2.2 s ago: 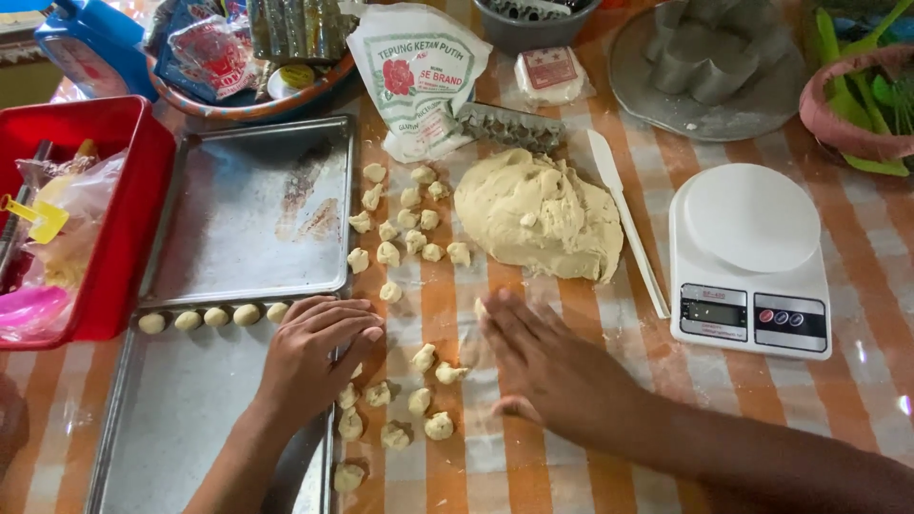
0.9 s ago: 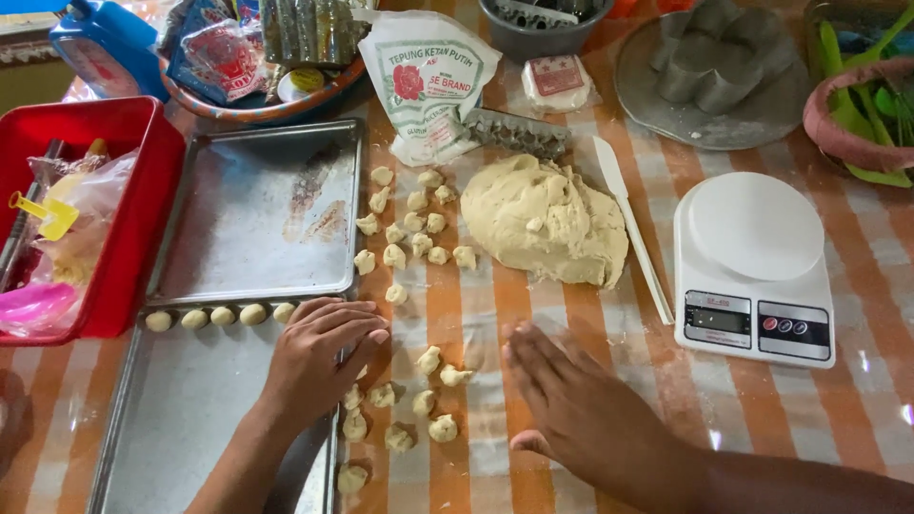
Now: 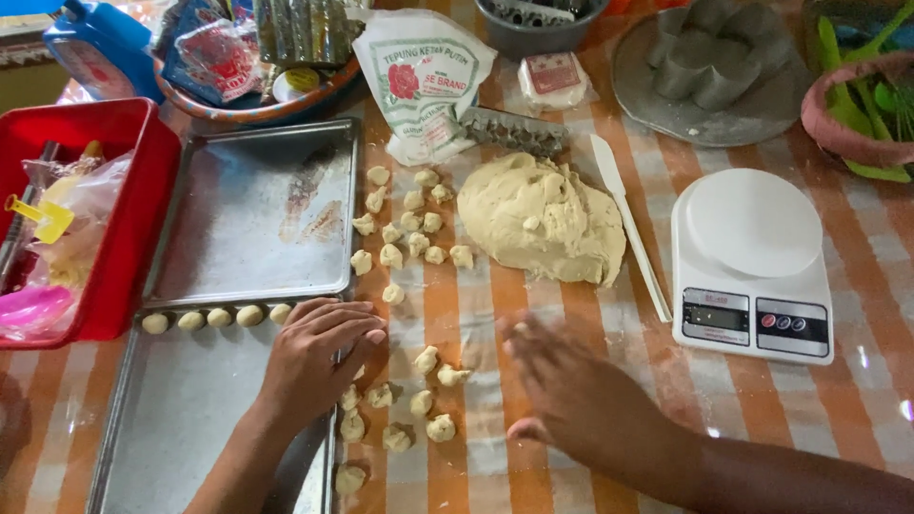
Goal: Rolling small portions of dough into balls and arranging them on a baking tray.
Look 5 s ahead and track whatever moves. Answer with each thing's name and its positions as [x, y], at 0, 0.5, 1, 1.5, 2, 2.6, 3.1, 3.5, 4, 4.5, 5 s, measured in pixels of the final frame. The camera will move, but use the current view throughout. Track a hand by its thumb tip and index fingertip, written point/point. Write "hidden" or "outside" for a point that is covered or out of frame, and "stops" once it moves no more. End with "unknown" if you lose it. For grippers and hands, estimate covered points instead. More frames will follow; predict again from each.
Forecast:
small dough ball: hidden hidden hidden [538, 322] hidden hidden [514, 340] [506, 339] [497, 338] [500, 334] [503, 331]
right hand: [508, 443]/[506, 343] [497, 446]/[486, 347] [498, 399]/[504, 304] [513, 391]/[541, 296] [504, 405]/[527, 305] [508, 460]/[510, 358] [503, 469]/[496, 367] [510, 427]/[517, 330] [500, 454]/[484, 356] [491, 425]/[481, 330] [495, 439]/[479, 355]

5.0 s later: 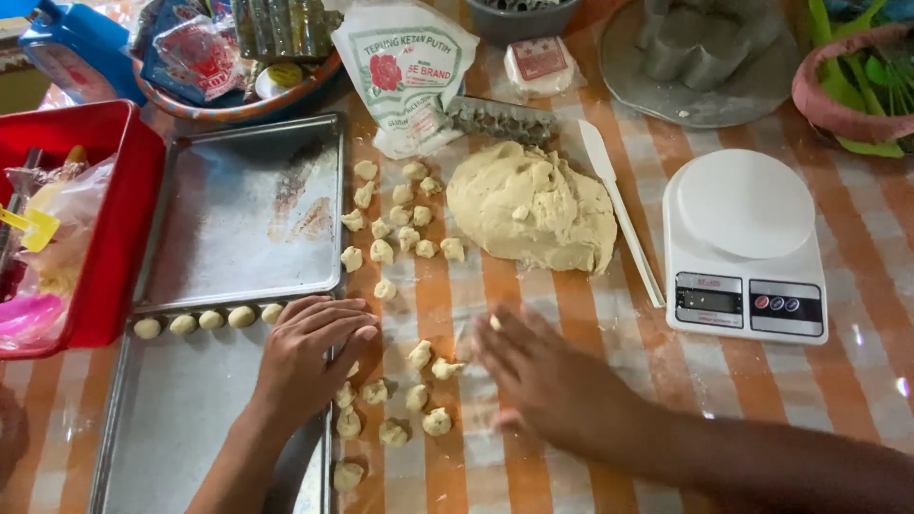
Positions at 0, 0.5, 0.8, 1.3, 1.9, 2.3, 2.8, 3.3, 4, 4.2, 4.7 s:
right hand: [491, 430]/[472, 347] [497, 396]/[487, 299] [510, 445]/[501, 339] [501, 416]/[488, 336] [490, 422]/[471, 340] [501, 462]/[481, 362] [501, 468]/[495, 354] [505, 452]/[504, 342] [526, 442]/[498, 339] [501, 400]/[492, 298] [510, 387]/[509, 293]

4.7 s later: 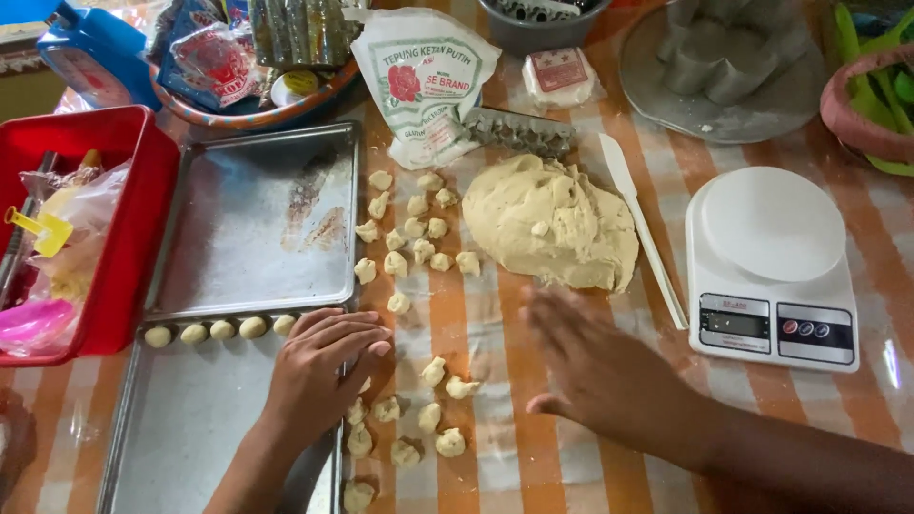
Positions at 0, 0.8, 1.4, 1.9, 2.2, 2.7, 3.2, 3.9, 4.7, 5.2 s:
small dough ball: hidden [528, 334] hidden hidden hidden hidden hidden hidden hidden [547, 339]
right hand: [524, 408]/[524, 310] [515, 461]/[489, 363] [518, 414]/[510, 312] [518, 431]/[495, 342] [556, 450]/[542, 353] [557, 441]/[556, 340] [553, 434]/[556, 332] [514, 455]/[499, 365] [551, 432]/[540, 348] [553, 435]/[543, 348]

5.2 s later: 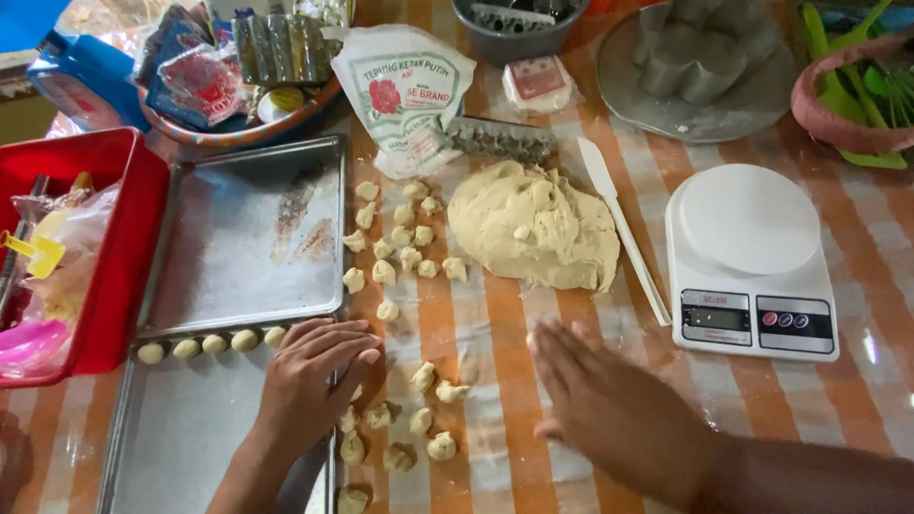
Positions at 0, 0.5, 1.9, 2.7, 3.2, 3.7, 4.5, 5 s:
small dough ball: [531, 340] [539, 334] hidden hidden hidden hidden [532, 361] [525, 324]
right hand: [541, 434]/[527, 349] [548, 434]/[535, 341] [527, 446]/[523, 346] [516, 384]/[521, 297] [506, 386]/[515, 294] [494, 409]/[493, 303] [539, 456]/[538, 350] [522, 407]/[529, 304]

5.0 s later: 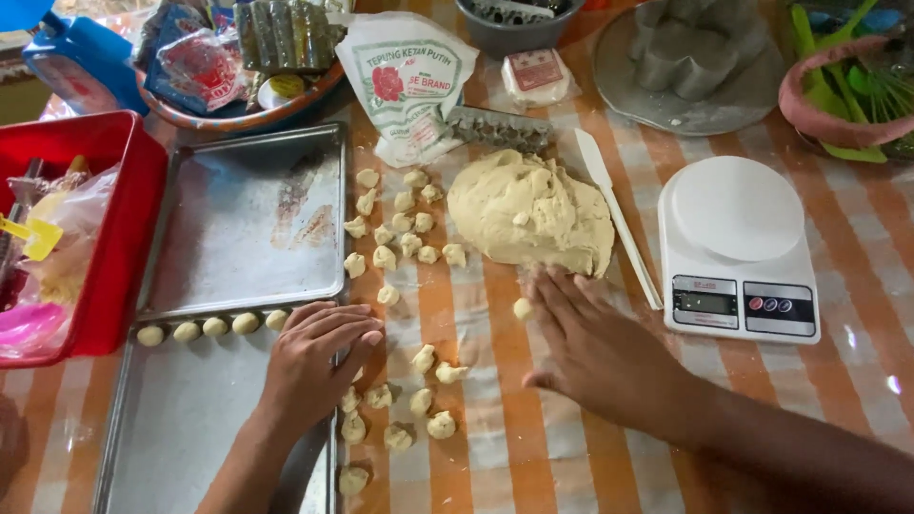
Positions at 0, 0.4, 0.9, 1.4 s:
right hand: [518, 389]/[527, 289] [505, 374]/[513, 281] [495, 385]/[499, 294] [479, 378]/[482, 291]

